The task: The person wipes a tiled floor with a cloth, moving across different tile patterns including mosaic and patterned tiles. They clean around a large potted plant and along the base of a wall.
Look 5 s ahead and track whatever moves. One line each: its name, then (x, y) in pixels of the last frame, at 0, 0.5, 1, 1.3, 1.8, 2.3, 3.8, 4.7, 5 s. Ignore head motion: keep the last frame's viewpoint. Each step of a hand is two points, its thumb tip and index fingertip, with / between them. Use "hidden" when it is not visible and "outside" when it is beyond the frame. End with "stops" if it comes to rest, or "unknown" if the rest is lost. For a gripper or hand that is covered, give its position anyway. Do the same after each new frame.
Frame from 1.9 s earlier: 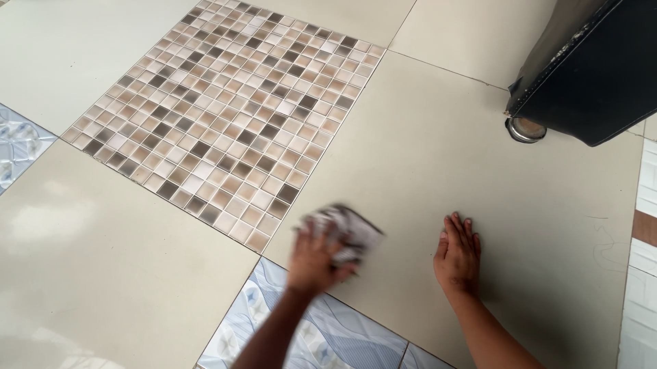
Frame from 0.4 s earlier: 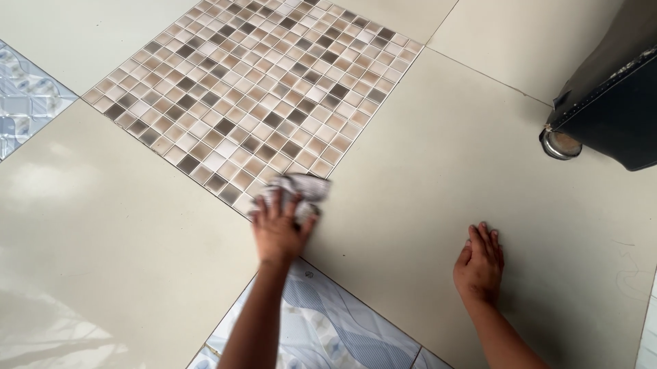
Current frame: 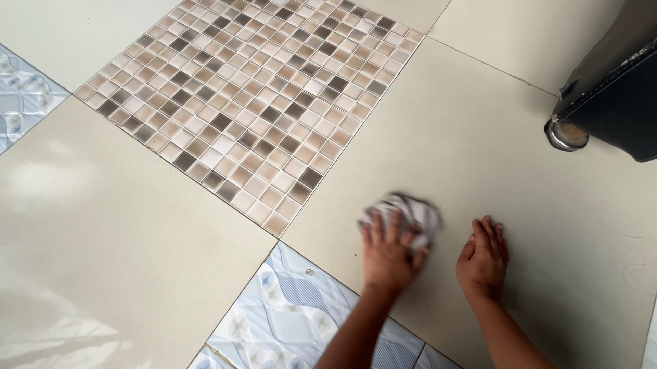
grey-white cleaning cloth: (402, 220) (315, 204) (405, 246) (406, 240) (409, 229) (360, 243) (267, 361) outside outside
left hand: (425, 251)/(414, 226) (333, 221)/(320, 200) (425, 288)/(419, 250) (428, 282)/(420, 248) (421, 252)/(415, 232) (364, 255)/(351, 237) outside/(234, 330) outside outside
right hand: (473, 237)/(475, 221) (474, 238)/(477, 222) (473, 239)/(478, 222) (474, 240)/(478, 223) (478, 238)/(484, 222) (478, 238)/(483, 217) (268, 357)/(274, 324) outside outside

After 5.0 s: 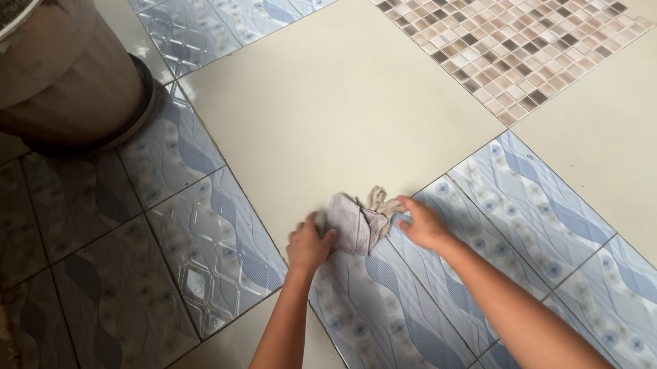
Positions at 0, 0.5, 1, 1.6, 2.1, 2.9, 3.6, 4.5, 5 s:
grey-white cleaning cloth: (359, 220) (350, 224) (307, 204) (293, 143) (271, 152) (289, 200) (280, 204) (285, 259) (198, 236)
left hand: (333, 233)/(313, 215) (375, 247)/(373, 226) (328, 224)/(322, 202) (316, 151)/(309, 134) (293, 152)/(282, 137) (311, 218)/(303, 195) (302, 224)/(294, 199) (308, 292)/(308, 264) (225, 236)/(213, 218)
right hand: (399, 223)/(398, 196) (389, 221)/(389, 200) (346, 198)/(357, 185) (356, 195)/(358, 179) (355, 194)/(358, 176) (334, 204)/(348, 177) (336, 203)/(350, 178) (340, 213)/(355, 181) (332, 243)/(337, 213)

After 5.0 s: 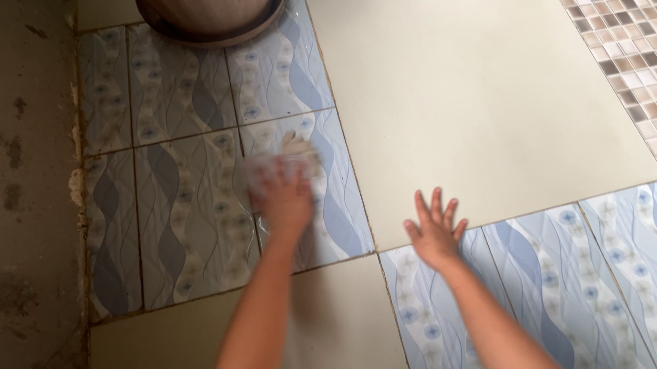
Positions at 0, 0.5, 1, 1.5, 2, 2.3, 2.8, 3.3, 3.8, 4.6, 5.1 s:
grey-white cleaning cloth: (281, 172) (291, 203) (347, 225) (378, 238) (400, 220) (403, 219) (502, 167) (460, 141) (407, 140) (422, 127) (416, 143)
left hand: (306, 180)/(300, 158) (302, 222)/(306, 199) (347, 243)/(358, 221) (382, 262)/(393, 244) (404, 237)/(406, 208) (345, 203)/(323, 175) (347, 203)/(329, 178) stops
right hand: (405, 221)/(419, 192) (411, 241)/(414, 209) (415, 241)/(418, 211) (425, 248)/(429, 209) (408, 241)/(429, 206) (364, 218)/(384, 189) (471, 141)/(508, 132) (424, 146)/(438, 121) (380, 168)/(379, 134) (381, 136)/(396, 108) (370, 153)/(388, 123)

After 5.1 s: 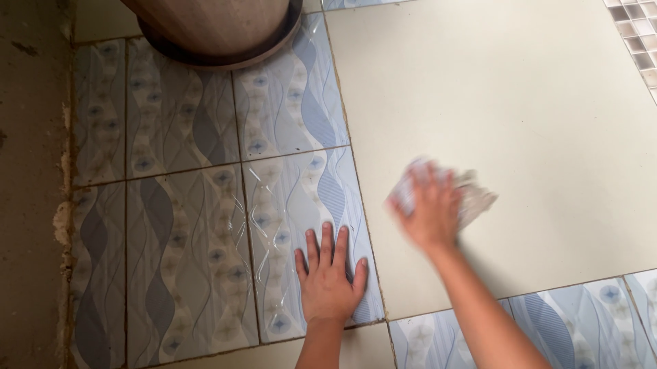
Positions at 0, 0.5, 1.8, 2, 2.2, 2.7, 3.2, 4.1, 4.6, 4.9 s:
grey-white cleaning cloth: (441, 195) (460, 183) (376, 224) (378, 224) (379, 225) (380, 155) (344, 168) (340, 199) (297, 257) (252, 170)
left hand: (361, 261)/(341, 229) (360, 260)/(340, 228) (356, 259)/(326, 223) (362, 269)/(328, 225) (362, 270)/(331, 226) (363, 258)/(327, 223) (362, 247)/(328, 217) (364, 250)/(324, 226) (257, 331)/(198, 342) (252, 335)/(198, 349)
right hand: (387, 201)/(410, 167) (415, 177)/(438, 152) (361, 251)/(355, 224) (360, 251)/(353, 224) (362, 252)/(353, 221) (346, 171)/(342, 148) (341, 200)/(313, 181) (351, 240)/(319, 220) (311, 299)/(276, 291) (233, 206)/(211, 179)

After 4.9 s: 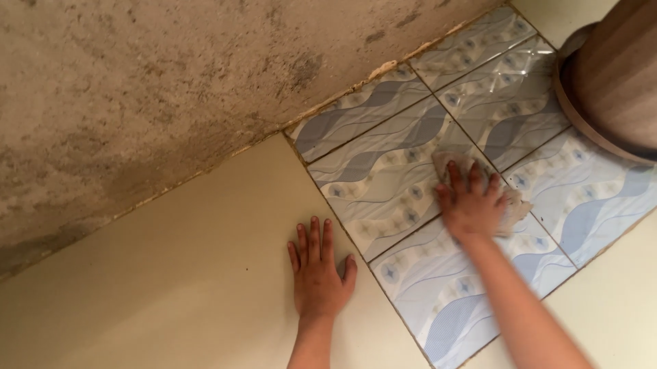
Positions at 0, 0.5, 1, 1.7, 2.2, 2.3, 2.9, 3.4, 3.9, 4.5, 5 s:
grey-white cleaning cloth: (478, 195) (460, 176) (358, 200) (355, 154) (316, 157) (340, 139) (450, 167) (387, 240) (464, 220) (445, 242) (462, 220)
left hand: (349, 257)/(325, 221) (340, 260)/(315, 219) (330, 250)/(311, 219) (347, 251)/(316, 218) (349, 250)/(306, 214) (349, 251)/(307, 213) (343, 249)/(313, 218) (330, 246)/(315, 219) (339, 254)/(315, 221) (313, 301)/(265, 266) (277, 329)/(237, 287)
right hand: (435, 193)/(449, 166) (432, 178)/(438, 154) (344, 226)/(331, 203) (331, 174)/(326, 145) (290, 187)/(283, 155) (321, 160)/(318, 131) (424, 176)/(423, 158) (364, 276)/(355, 245) (425, 218)/(443, 192) (413, 257)/(420, 225) (442, 237)/(451, 212)

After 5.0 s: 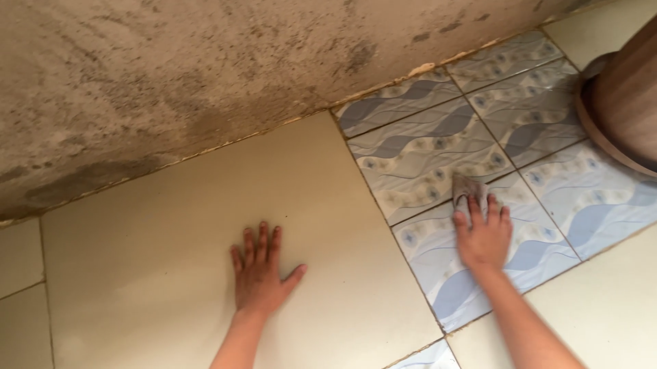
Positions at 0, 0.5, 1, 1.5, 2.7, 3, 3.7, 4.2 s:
grey-white cleaning cloth: (474, 203) (368, 221) (284, 242) (287, 265) (4, 298) (161, 248) (132, 241) (84, 225)
left hand: (301, 267)/(273, 227) (286, 265)/(265, 231) (269, 260)/(237, 231) (306, 290)/(303, 259) (43, 297)/(21, 278) (182, 270)/(174, 250) (156, 261)/(144, 238) (105, 219)/(89, 211)
right hand: (455, 216)/(465, 195) (357, 242)/(345, 219) (275, 275)/(261, 243) (333, 260)/(337, 225) (192, 284)/(239, 236) (190, 293)/(244, 227) (178, 301)/(237, 227) (179, 300)/(239, 226)

